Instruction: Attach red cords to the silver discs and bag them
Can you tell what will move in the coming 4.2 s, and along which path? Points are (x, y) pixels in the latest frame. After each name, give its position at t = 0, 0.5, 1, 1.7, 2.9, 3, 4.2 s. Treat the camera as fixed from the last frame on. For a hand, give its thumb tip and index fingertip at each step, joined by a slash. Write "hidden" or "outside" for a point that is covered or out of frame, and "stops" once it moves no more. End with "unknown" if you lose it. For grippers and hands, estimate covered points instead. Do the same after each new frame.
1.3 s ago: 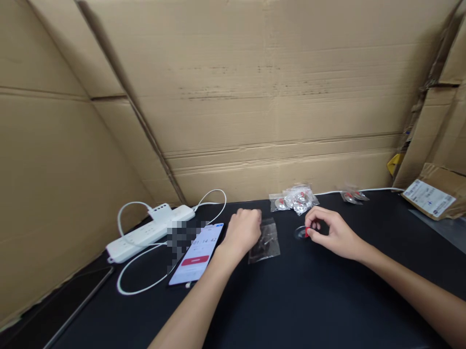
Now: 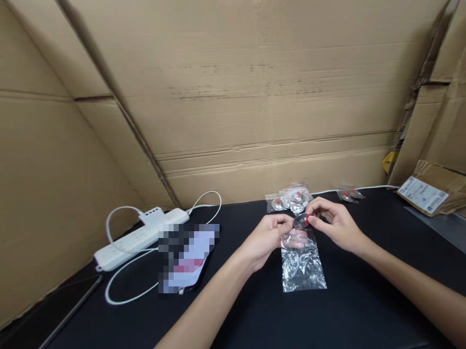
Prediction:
silver disc with red cord: (301, 222) (298, 233) (305, 220) (304, 217) (299, 223) (299, 225) (305, 239)
clear zip bag: (302, 260) (297, 263) (296, 243) (295, 233) (300, 231) (302, 232) (306, 233)
left hand: (303, 222)/(300, 229) (302, 223)/(301, 229) (306, 227)/(301, 208) (288, 211)/(297, 207) (308, 224)/(308, 211) (310, 225)/(308, 211) (306, 224)/(307, 226)
right hand: (309, 217)/(308, 218) (304, 231)/(303, 232) (309, 214)/(310, 215) (309, 213)/(309, 214) (304, 221)/(303, 220) (303, 224)/(302, 222) (314, 210)/(317, 216)

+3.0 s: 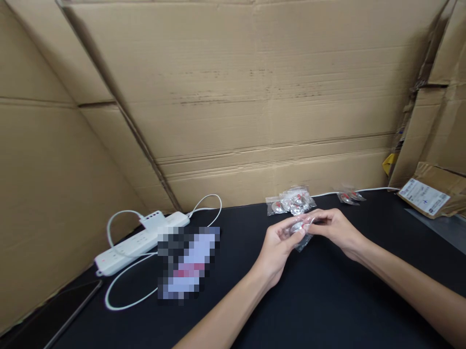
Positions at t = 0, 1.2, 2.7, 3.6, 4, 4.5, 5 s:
silver disc with red cord: (299, 228) (305, 242) (301, 241) (305, 244) (306, 249) (300, 247) (296, 233)
clear zip bag: (301, 236) (306, 237) (303, 240) (305, 244) (306, 247) (300, 245) (297, 231)
left hand: (310, 229)/(308, 214) (306, 227)/(307, 229) (294, 222)/(292, 212) (300, 227)/(300, 233) (296, 228)/(297, 239) (289, 228)/(290, 237) (288, 215)/(289, 220)
right hand: (303, 227)/(302, 225) (314, 213)/(317, 218) (311, 221)/(303, 221) (304, 229)/(304, 229) (302, 230)/(301, 229) (305, 226)/(306, 226) (305, 231)/(304, 223)

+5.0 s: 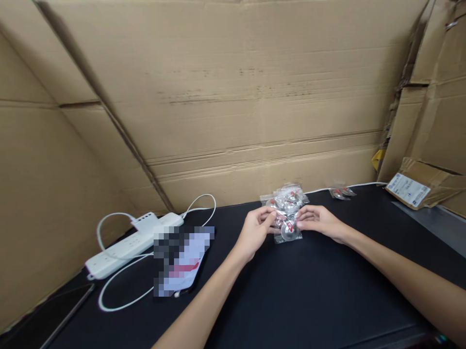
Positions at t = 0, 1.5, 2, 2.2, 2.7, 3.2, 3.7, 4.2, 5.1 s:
silver disc with red cord: (288, 229) (338, 192) (336, 192) (336, 192) hidden hidden hidden hidden hidden
clear zip bag: (288, 226) (337, 189) stops
clear zip bag: hidden hidden hidden hidden hidden (289, 202) (288, 203) (279, 213) (283, 209)
right hand: (297, 226)/(296, 219) (342, 190)/(347, 188) (338, 193)/(338, 186) (338, 192)/(339, 183) (301, 218)/(297, 198) (287, 208)/(286, 196) (293, 205)/(285, 202) (288, 219)/(279, 205) (300, 202)/(300, 210)

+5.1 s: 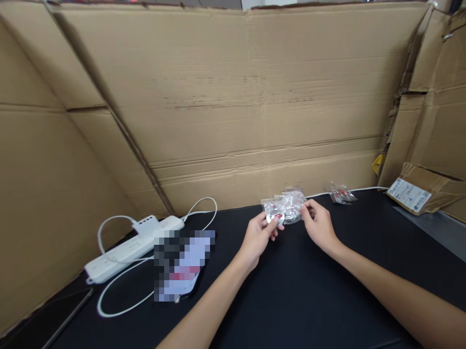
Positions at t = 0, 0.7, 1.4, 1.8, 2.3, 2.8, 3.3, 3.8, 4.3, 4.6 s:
clear zip bag: (285, 213) (282, 213) (284, 219) (280, 226) (278, 235) (257, 229) (239, 239) stops
silver disc: (275, 219) (275, 214) (289, 217) (292, 216) (304, 213) (303, 215) (292, 229) (289, 226) (295, 225) (296, 228)
left hand: (282, 216)/(282, 216) (281, 214)/(281, 213) (284, 217)/(287, 215) (276, 218)/(273, 219) (267, 226)/(267, 225) (254, 232)/(256, 232) (297, 237)/(294, 220) (290, 231)/(287, 227) (276, 213)/(281, 222) (285, 226)/(287, 228)
right hand: (302, 206)/(301, 214) (296, 209)/(290, 208) (289, 221)/(288, 220) (295, 212)/(297, 215) (307, 205)/(309, 208) (305, 206)/(306, 211) (289, 216)/(292, 223) (288, 219)/(291, 219) (296, 222)/(296, 226) (299, 220)/(296, 221)

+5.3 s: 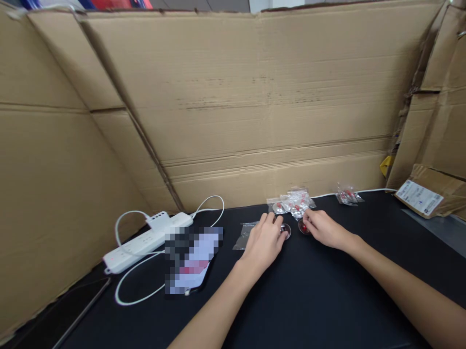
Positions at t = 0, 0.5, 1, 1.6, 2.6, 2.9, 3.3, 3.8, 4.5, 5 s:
silver disc: (285, 231) (285, 233) (288, 238) (287, 231) (289, 232) (286, 231) (285, 232) (284, 223) (291, 223) (291, 224)
red cord: (304, 229) (304, 229) (304, 228) (305, 227) (297, 234) (297, 237) (295, 236) (295, 223) stops
left hand: (286, 230)/(284, 227) (282, 231)/(285, 237) (287, 228)/(284, 239) (283, 229)/(286, 236) (293, 239)/(296, 237) (288, 230)/(291, 230) (284, 232)/(288, 222) (285, 219)/(282, 220) (299, 227)/(296, 222) (300, 228)/(296, 222)
right hand: (306, 221)/(306, 227) (306, 227)/(306, 234) (307, 227)/(306, 233) (305, 222)/(306, 225) (303, 235)/(299, 235) (304, 235)/(300, 235) (303, 236)/(304, 240) (297, 228)/(296, 227) (299, 222)/(300, 228) (297, 226)/(292, 227)

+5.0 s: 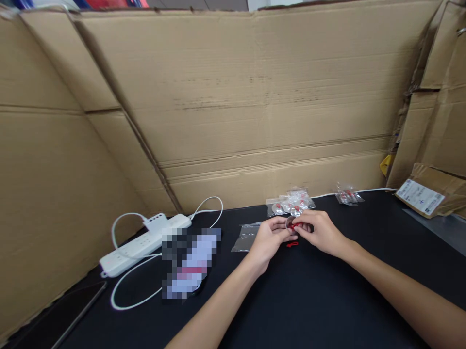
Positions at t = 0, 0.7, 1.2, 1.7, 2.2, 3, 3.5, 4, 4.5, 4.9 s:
left hand: (299, 230)/(296, 223) (301, 229)/(297, 224) (298, 224)/(297, 221) (294, 225)/(294, 223) (294, 226)/(295, 222) (292, 225)/(297, 220) (291, 224)/(295, 226) (291, 223)/(294, 229) (285, 223)/(286, 227) (298, 226)/(296, 232)
right hand: (297, 227)/(291, 228) (298, 223)/(296, 230) (297, 223)/(297, 229) (293, 224)/(294, 230) (291, 224)/(297, 234) (293, 219)/(301, 235) (293, 220)/(301, 235) (290, 221)/(288, 220) (289, 227)/(291, 216) (288, 240)/(286, 221)

